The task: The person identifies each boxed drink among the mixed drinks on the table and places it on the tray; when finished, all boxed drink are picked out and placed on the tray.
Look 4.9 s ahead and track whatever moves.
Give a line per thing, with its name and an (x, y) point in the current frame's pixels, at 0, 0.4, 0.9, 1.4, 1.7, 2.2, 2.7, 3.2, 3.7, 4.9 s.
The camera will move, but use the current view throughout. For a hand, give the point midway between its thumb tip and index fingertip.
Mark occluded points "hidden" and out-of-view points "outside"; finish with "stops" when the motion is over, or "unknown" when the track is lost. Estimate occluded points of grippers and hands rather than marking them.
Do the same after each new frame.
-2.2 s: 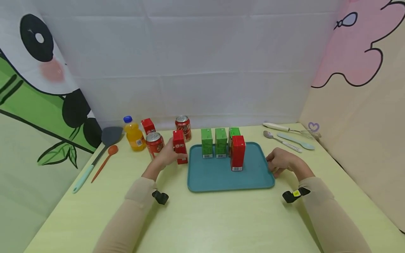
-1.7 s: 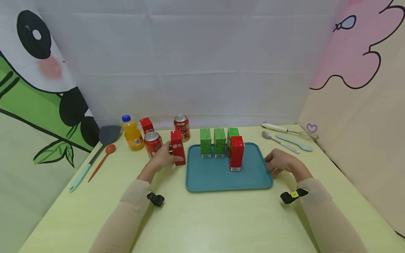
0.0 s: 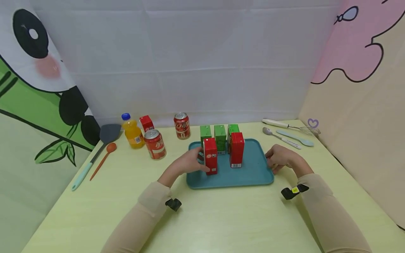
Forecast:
red drink carton: (211, 156) (213, 155) (221, 152) stops
left hand: (204, 160) (204, 159) (212, 157) (214, 155) (214, 155) (213, 155) (202, 148) (184, 135) (172, 127) (146, 120)

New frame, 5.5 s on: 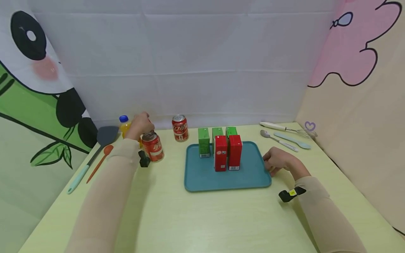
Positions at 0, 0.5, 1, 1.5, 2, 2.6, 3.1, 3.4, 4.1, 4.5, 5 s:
red drink carton: hidden (151, 124) (150, 124) (150, 125) (155, 121) (160, 112) (174, 125) (182, 138) (199, 154) (202, 154) (203, 155)
left hand: (145, 122) (148, 125) (147, 126) (144, 125) (150, 114) (156, 103) (170, 114) (178, 127) (196, 144) (199, 145) (196, 157)

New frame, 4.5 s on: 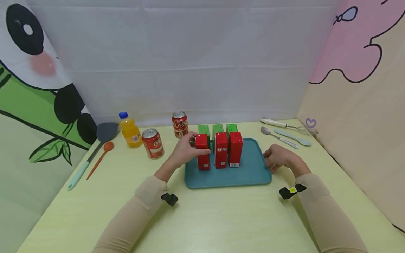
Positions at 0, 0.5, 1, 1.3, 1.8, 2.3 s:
left hand: (200, 143) (196, 154) (199, 154) (199, 154) (199, 155) (187, 149)

